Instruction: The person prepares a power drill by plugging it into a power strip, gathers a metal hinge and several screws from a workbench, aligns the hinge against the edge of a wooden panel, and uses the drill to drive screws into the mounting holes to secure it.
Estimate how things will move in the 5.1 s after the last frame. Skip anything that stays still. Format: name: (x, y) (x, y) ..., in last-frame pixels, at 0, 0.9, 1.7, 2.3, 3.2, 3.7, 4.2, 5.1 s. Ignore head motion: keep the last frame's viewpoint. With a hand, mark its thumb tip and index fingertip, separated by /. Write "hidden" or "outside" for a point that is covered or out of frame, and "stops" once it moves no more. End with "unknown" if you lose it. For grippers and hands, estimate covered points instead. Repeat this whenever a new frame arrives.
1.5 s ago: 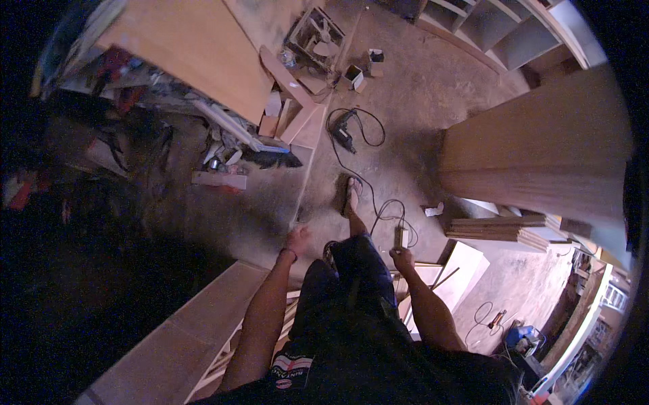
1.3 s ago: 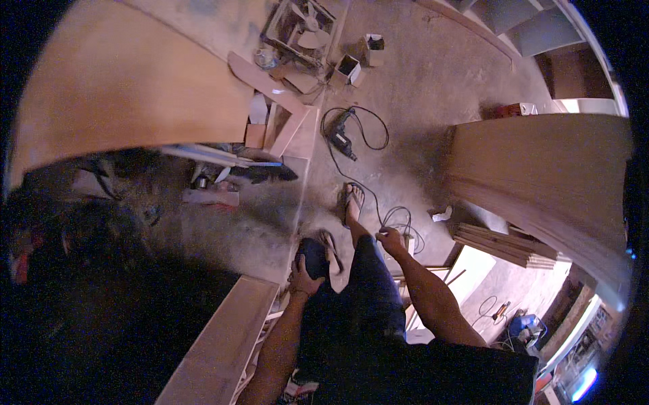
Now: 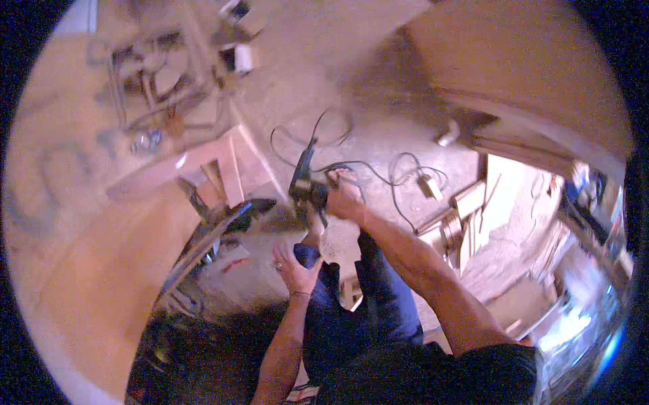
black corded power drill: (306, 188) outside hidden outside (483, 367) (489, 354) outside outside
right hand: (325, 208)/(330, 205) (391, 270)/(361, 263) (484, 340)/(481, 333) outside/(445, 397) (382, 329)/(377, 326) (416, 303)/(413, 298) (452, 232)/(427, 229) (455, 279)/(452, 287)

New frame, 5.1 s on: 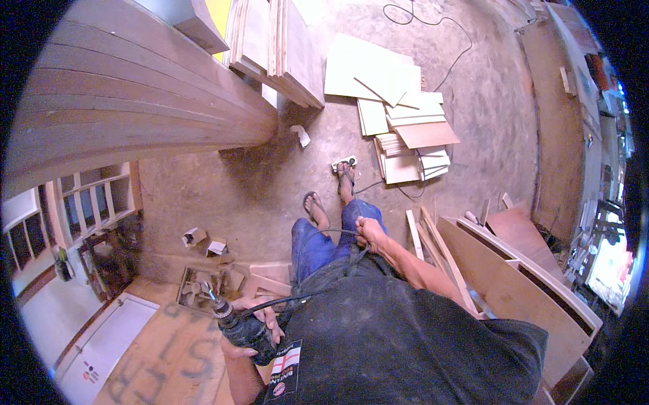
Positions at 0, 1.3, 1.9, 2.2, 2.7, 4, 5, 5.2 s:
black corded power drill: (247, 332) (235, 324) (270, 312) (344, 268) (519, 211) (544, 44) outside outside
left hand: (256, 353)/(258, 317) (239, 347)/(249, 311) (271, 336)/(291, 297) (350, 291)/(357, 239) (524, 228)/(515, 205) (549, 50)/(542, 45) outside outside
right hand: (357, 216)/(357, 224) (347, 220)/(347, 222) (434, 239)/(424, 239) (483, 255)/(474, 251) (542, 221)/(546, 217) (555, 141)/(554, 140) unknown

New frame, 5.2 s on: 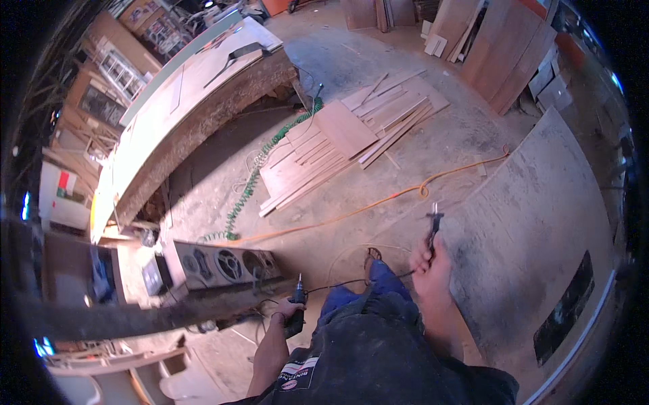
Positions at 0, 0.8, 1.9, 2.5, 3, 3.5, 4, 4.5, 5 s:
black corded power drill: (296, 309) (305, 120) (298, 51) (281, 31) (269, 31) (244, 28) (221, 36) (227, 43) (229, 54)
left hand: (299, 314)/(294, 309) (312, 116)/(311, 120) (301, 45)/(300, 51) (283, 26)/(283, 31) (266, 30)/(266, 34) (244, 24)/(242, 31) (220, 36)/(219, 39) (226, 42)/(227, 45) (227, 53)/(229, 56)
right hand: (433, 233)/(419, 241) (418, 44)/(412, 46) outside outside outside outside (221, 37)/(223, 37) (224, 64)/(225, 64) (228, 77)/(227, 79)

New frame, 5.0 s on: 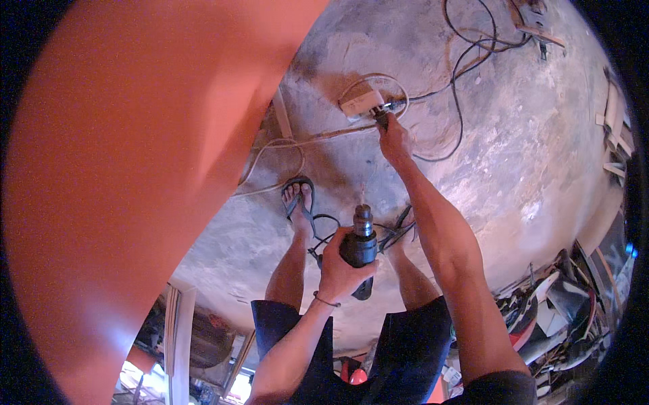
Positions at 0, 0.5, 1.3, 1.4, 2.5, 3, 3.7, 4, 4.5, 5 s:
black corded power drill: (359, 251) (358, 250) (362, 245) (360, 245) (456, 381) hidden hidden hidden hidden hidden
small white socket block: (363, 103) (417, 139) (417, 140) (417, 140) (513, 133) (513, 133) hidden hidden hidden hidden
left hand: (374, 264)/(358, 241) (376, 262)/(360, 240) (380, 259)/(364, 237) (380, 258)/(363, 237) (463, 338)/(464, 336) unknown
right hand: (376, 125)/(382, 117) (437, 144)/(440, 145) (418, 147)/(423, 144) (414, 146)/(419, 145) outside/(471, 354) unknown

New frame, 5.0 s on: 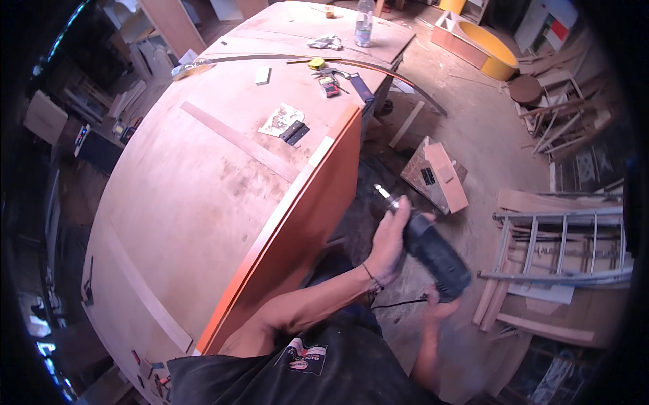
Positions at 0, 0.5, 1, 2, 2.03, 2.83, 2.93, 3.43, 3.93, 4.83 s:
black corded power drill: (430, 247) (469, 110) (361, 84) (330, 95) stops
black metal hinge: (294, 133) (294, 133) (294, 133) (294, 143) (292, 142) (277, 168) (262, 178) (237, 215) (239, 206) (239, 206)
purple cardboard box: (361, 88) (361, 88) (361, 88) (361, 88) (361, 88) (361, 88) (361, 88) (361, 88) (361, 87) (273, 115)
left hand: (401, 197)/(423, 209) (404, 177)/(404, 166) (283, 152)/(274, 149) (283, 149)/(281, 149) (282, 148)/(280, 148) (264, 179)/(262, 177) (248, 189)/(246, 190) (226, 215)/(226, 217) (227, 196)/(216, 196) (262, 124)/(258, 122)
right hand: (430, 289)/(445, 278) (497, 158)/(479, 165) (392, 94)/(390, 107) (352, 100)/(351, 112) (350, 100)/(349, 112) (359, 140)/(354, 137) (370, 160)/(366, 160) (413, 227)/(413, 229) (369, 99)/(376, 89) (294, 111)/(292, 83)

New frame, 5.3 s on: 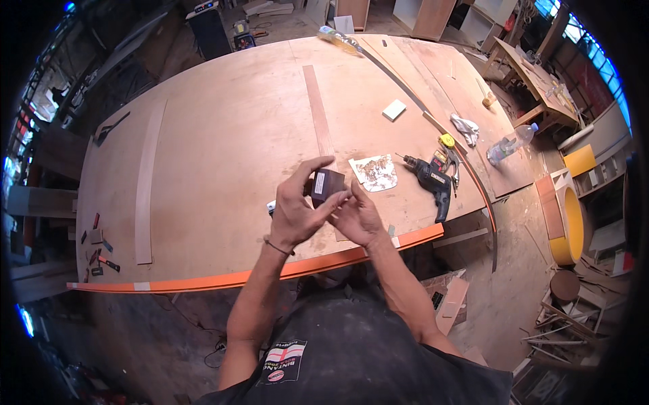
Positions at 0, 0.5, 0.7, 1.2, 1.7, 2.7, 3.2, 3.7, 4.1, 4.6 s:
purple cardboard box: (327, 185) (315, 184) (291, 180) (239, 175) (241, 189) (247, 187) (250, 193) (221, 189) (258, 190) (258, 190)
small clear bag of screws: hidden hidden (322, 199) (317, 187) (319, 191) (323, 200) stops
small clear bag of screws: hidden hidden hidden hidden hidden hidden (278, 211) (296, 211) (303, 215) (307, 221)
left hand: (342, 195)/(331, 161) (327, 197)/(312, 168) (286, 177)/(278, 157) (203, 170)/(220, 154) (211, 183)/(235, 173) (233, 176)/(242, 164) (251, 174)/(255, 172) (206, 169)/(215, 171) (300, 220)/(298, 201) (303, 224)/(302, 212)
right hand: (352, 181)/(332, 184) (331, 186)/(303, 177) (334, 191)/(312, 189) (338, 186)/(334, 187) (323, 192)/(326, 178) (286, 194)/(283, 189) (281, 200)/(274, 192) (295, 213)/(290, 203) (311, 215)/(311, 207) (320, 220)/(319, 206)

